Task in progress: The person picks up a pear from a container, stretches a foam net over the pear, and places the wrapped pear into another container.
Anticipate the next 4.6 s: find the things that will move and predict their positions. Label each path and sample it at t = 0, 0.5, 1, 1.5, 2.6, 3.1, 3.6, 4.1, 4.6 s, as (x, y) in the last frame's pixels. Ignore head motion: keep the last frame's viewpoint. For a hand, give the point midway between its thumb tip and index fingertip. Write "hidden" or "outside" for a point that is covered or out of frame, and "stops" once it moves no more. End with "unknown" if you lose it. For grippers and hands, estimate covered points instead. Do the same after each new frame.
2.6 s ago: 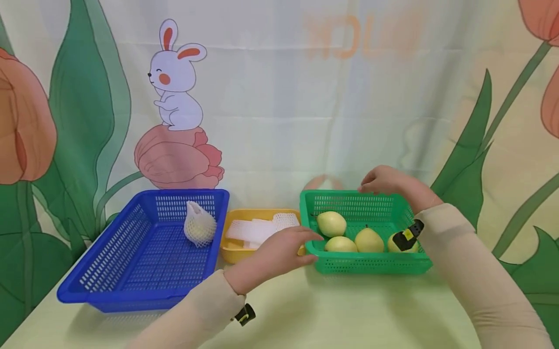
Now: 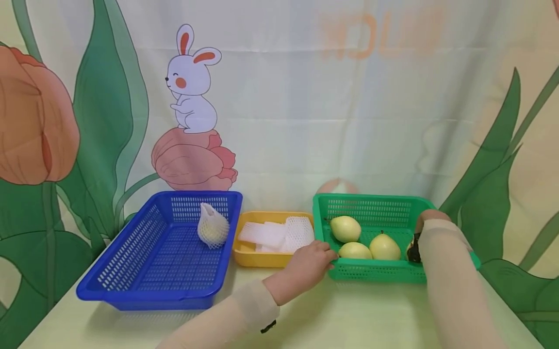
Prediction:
yellow pear: (416, 241) (417, 236) (397, 218) (357, 224) (288, 282) (282, 285) stops
left hand: (323, 253) (323, 254) (320, 252) (286, 253) (251, 270) (251, 275) (249, 276) (249, 275) (249, 268)

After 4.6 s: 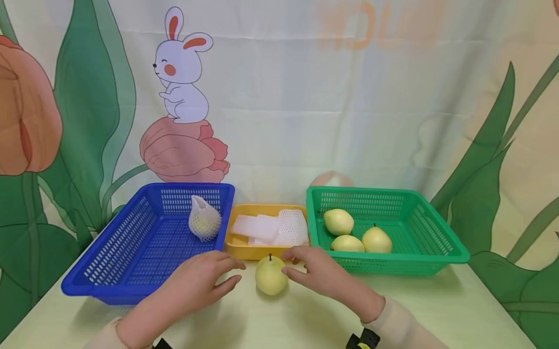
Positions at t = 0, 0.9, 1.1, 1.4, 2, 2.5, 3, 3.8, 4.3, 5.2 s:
white foam net: (254, 227) (254, 227) (254, 227) (254, 227) (254, 227) (264, 228) (265, 229) (257, 205) (256, 198) (274, 238)
left hand: (241, 262) (254, 223) (257, 214) (264, 203) (265, 212) (261, 222) (261, 222) (251, 198) (250, 193) (260, 216)
right hand: (277, 255) (277, 282) (277, 287) (277, 293) (277, 296) (278, 298) (279, 297) (279, 292) (282, 283) (279, 260)

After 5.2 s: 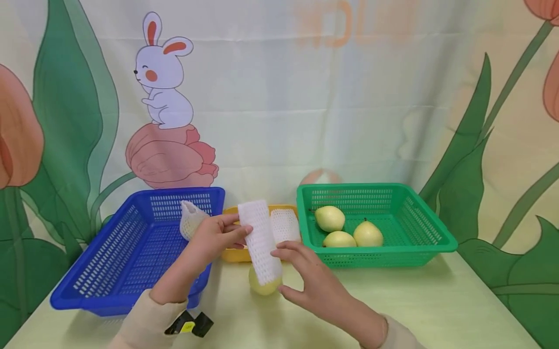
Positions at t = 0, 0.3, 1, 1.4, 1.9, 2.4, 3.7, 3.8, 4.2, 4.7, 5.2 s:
white foam net: (260, 241) (264, 243) (273, 237) (273, 241) (273, 239) (267, 244) (267, 275) stops
left hand: (250, 218) (253, 219) (265, 235) (261, 234) (254, 233) (248, 251) (255, 282) (255, 282) (250, 280) (256, 247) (265, 254)
right hand: (270, 261) (269, 256) (269, 239) (276, 237) (291, 230) (284, 244) (281, 271) (280, 273) (281, 272) (286, 272) (288, 274)

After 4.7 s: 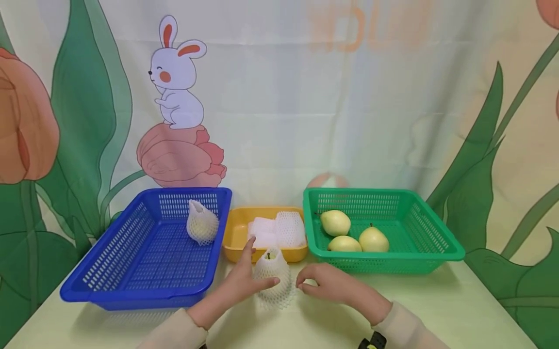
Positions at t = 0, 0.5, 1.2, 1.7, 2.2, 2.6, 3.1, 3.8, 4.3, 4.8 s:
yellow pear: (273, 277) (274, 276) (275, 275) (276, 268) (264, 243) (234, 208) (191, 170) (172, 179) (174, 189) (169, 205)
white foam net: (273, 277) (274, 277) (275, 277) (276, 270) (264, 245) (235, 210) (193, 171) (173, 180) (175, 189) (170, 204)
left hand: (261, 248) (270, 255) (271, 257) (270, 251) (257, 229) (231, 200) (193, 166) (174, 169) (175, 182) (173, 194)
right hand: (290, 274) (292, 276) (293, 273) (298, 267) (290, 262) (271, 260) (240, 260) (207, 277) (203, 281) (202, 281)

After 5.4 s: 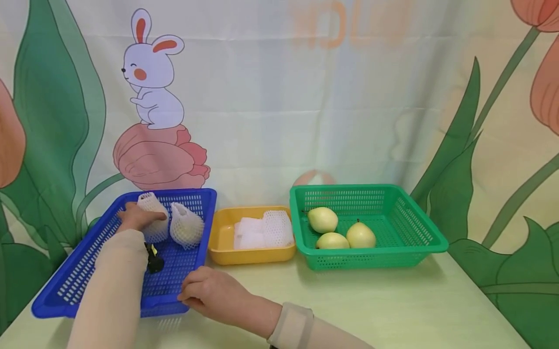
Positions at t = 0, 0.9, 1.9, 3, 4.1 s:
left hand: (155, 206) (157, 216) (153, 192) (214, 207) (285, 239)
right hand: (188, 287) (188, 287) (187, 287) (253, 245) (314, 179)

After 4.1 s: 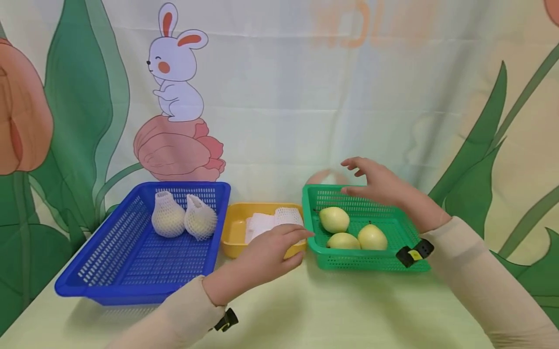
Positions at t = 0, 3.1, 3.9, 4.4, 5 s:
yellow pear: (334, 219) (334, 213) (335, 193) (330, 204) (305, 238)
left hand: (298, 236) (312, 245) (310, 241) (287, 250) (255, 257)
right hand: (329, 178) (318, 203) (317, 188) (314, 198) (293, 226)

